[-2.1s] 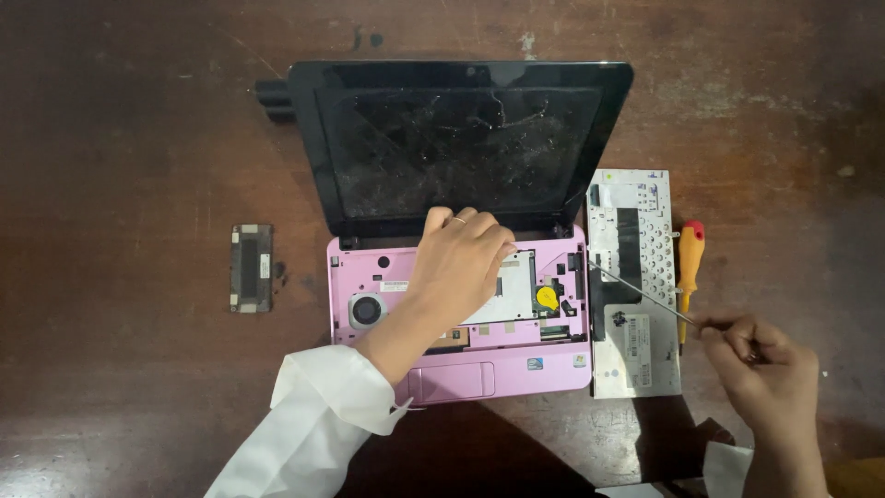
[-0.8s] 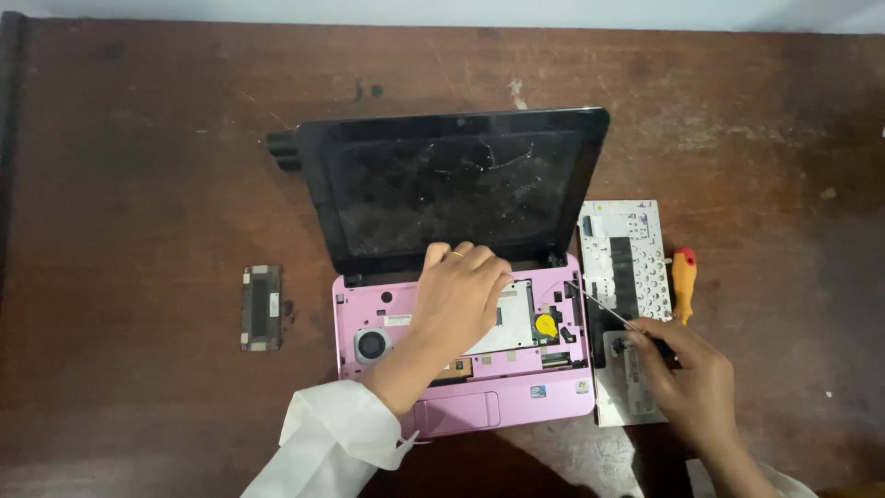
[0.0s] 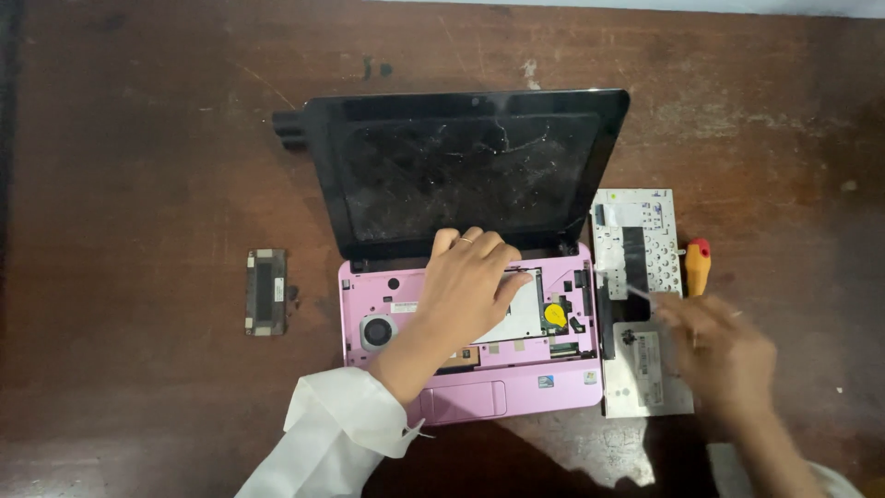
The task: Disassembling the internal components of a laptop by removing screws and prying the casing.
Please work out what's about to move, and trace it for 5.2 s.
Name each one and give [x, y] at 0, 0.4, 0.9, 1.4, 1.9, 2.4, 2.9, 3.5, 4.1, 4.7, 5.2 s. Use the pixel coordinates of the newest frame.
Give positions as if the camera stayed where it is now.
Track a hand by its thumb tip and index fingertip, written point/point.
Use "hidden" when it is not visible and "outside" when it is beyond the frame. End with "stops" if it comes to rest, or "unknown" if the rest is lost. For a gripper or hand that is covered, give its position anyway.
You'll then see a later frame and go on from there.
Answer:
blue-handled screwdriver: [650, 297] [664, 282] [635, 241] [617, 243] [619, 233] [646, 234] [703, 255] [630, 470] [637, 493] [680, 475] [692, 457]
left hand: [524, 271]/[513, 264] [516, 264]/[511, 270] [513, 260]/[509, 272] [513, 260]/[508, 269] [514, 270]/[511, 272] [503, 280]/[515, 275] [518, 277]/[517, 274] [517, 335]/[522, 290] [518, 432]/[515, 354] [522, 419]/[516, 364] [523, 419]/[516, 365]
right hand: [666, 309]/[658, 298] [690, 295]/[663, 276] [647, 248]/[637, 240] [626, 245]/[620, 243] [626, 226]/[632, 246] [658, 224]/[657, 240] [722, 261]/[729, 252] outside/[641, 472] outside outside/[694, 485] [719, 463]/[691, 455]

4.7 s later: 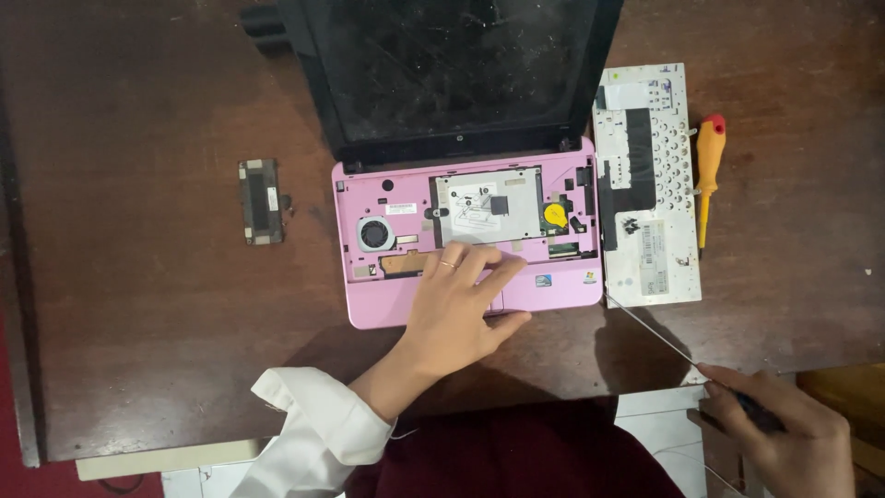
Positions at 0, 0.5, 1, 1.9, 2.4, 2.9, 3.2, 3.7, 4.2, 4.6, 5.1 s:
blue-handled screwdriver: [689, 360] [704, 347] [697, 260] [682, 295] [565, 359] [554, 351] [541, 339] [548, 342] [495, 372] [488, 373] [473, 367]
left hand: [529, 315]/[520, 262] [529, 315]/[520, 262] [529, 314]/[518, 264] [537, 308]/[508, 258] [541, 312]/[507, 263] [464, 329]/[416, 265] [426, 327]/[365, 282] [428, 328]/[366, 287] [429, 337]/[362, 286] [423, 343]/[359, 289] [428, 345]/[359, 291]
right hand: [707, 397]/[703, 368] [731, 350]/[703, 346] [741, 271]/[706, 270] [701, 312]/[681, 299] [574, 376]/[559, 356] [563, 370]/[550, 348] [549, 365]/[541, 338] [556, 361]/[549, 342] [505, 393]/[495, 368] [511, 394]/[492, 369] [492, 394]/[475, 368]

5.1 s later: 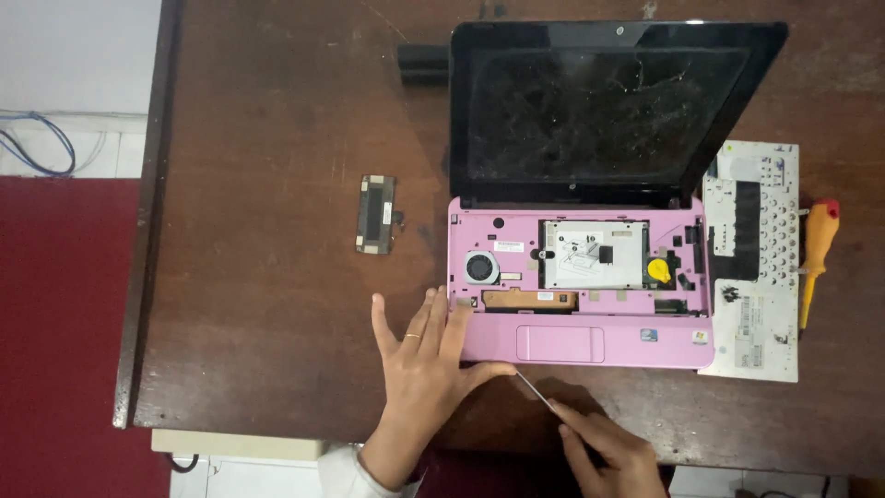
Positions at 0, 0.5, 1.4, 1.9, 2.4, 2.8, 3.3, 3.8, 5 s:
blue-handled screwdriver: [548, 403] [544, 406] [538, 401] [564, 386] [558, 378] [535, 373] [563, 373] [538, 309] [572, 375]
left hand: [521, 372]/[460, 308] [495, 360]/[448, 304] [493, 349]/[468, 302] [425, 346]/[462, 303] [446, 327]/[458, 301] [447, 324]/[459, 299] [440, 326]/[460, 299] [448, 324]/[461, 300] [435, 328]/[458, 300]
right hand: [565, 434]/[551, 404] [561, 436]/[547, 402] [554, 432]/[542, 394] [571, 430]/[570, 386] [556, 429]/[563, 385] [540, 433]/[548, 373] [568, 419]/[579, 399] [533, 373]/[547, 379] [567, 433]/[594, 443]

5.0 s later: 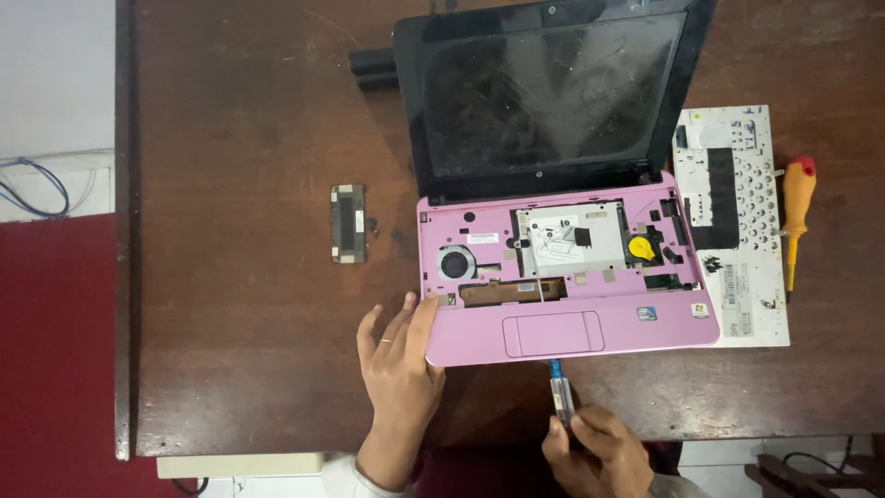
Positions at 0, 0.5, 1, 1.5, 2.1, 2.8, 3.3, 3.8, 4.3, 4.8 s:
blue-handled screwdriver: [555, 362] [544, 354] [532, 345] [535, 341] [535, 340] [555, 334] [555, 332] [516, 339] [518, 289] [510, 280]
left hand: [412, 330]/[431, 300] [431, 319]/[413, 308] [446, 327]/[438, 308] [452, 333]/[445, 312] [455, 327]/[444, 311] [454, 327]/[443, 301] [454, 329]/[444, 303] [448, 333]/[443, 297] [453, 335]/[450, 298] [446, 334]/[443, 291]
right hand: [554, 421]/[579, 429] [542, 392]/[562, 397] [524, 373]/[540, 377] [528, 367]/[546, 371] [531, 363]/[547, 366] [561, 378]/[577, 379] [557, 376]/[572, 379] [509, 370]/[527, 375] [521, 356]/[538, 370] [523, 351]/[541, 357]

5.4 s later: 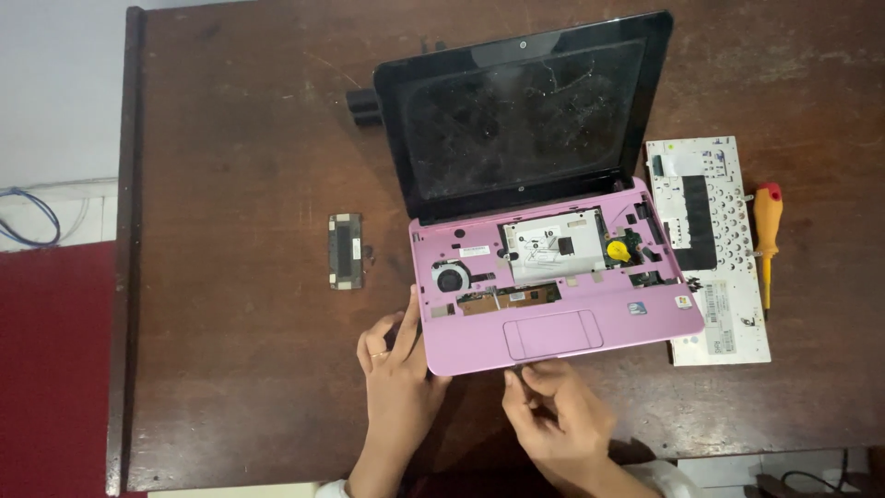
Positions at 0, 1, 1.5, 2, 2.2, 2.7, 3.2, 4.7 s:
blue-handled screwdriver: [498, 307] [637, 410] [712, 348] [779, 293] [804, 273] [787, 263] stops
pink laptop: [527, 209] [530, 205] [511, 225] [507, 228] [506, 232] [511, 236] [524, 229] [526, 220]
left hand: [449, 354]/[436, 313] [441, 347]/[443, 311] [414, 362]/[419, 329] [430, 349]/[423, 331] [440, 353]/[421, 333] [420, 332]/[419, 329] [417, 346]/[426, 336] [426, 352]/[431, 325]
right hand: [510, 375]/[526, 383] [720, 462]/[733, 457] unknown

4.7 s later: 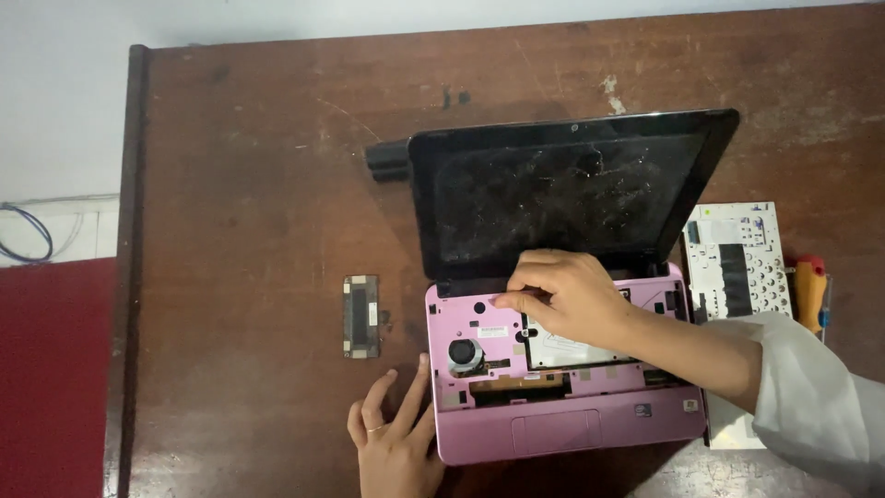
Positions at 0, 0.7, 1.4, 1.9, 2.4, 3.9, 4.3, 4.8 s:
left hand: [444, 418]/[449, 388] [452, 421]/[450, 390] [455, 418]/[450, 388] [450, 414]/[448, 388] [455, 417]/[451, 386] [454, 422]/[445, 387] [459, 421]/[446, 383] [455, 433]/[454, 381]
right hand: [496, 302]/[513, 301] [534, 307]/[557, 292] [495, 306]/[550, 299] [495, 309]/[550, 302] [496, 310]/[553, 303] [579, 293]/[571, 296] [565, 311]/[570, 298] [596, 308]/[593, 262]

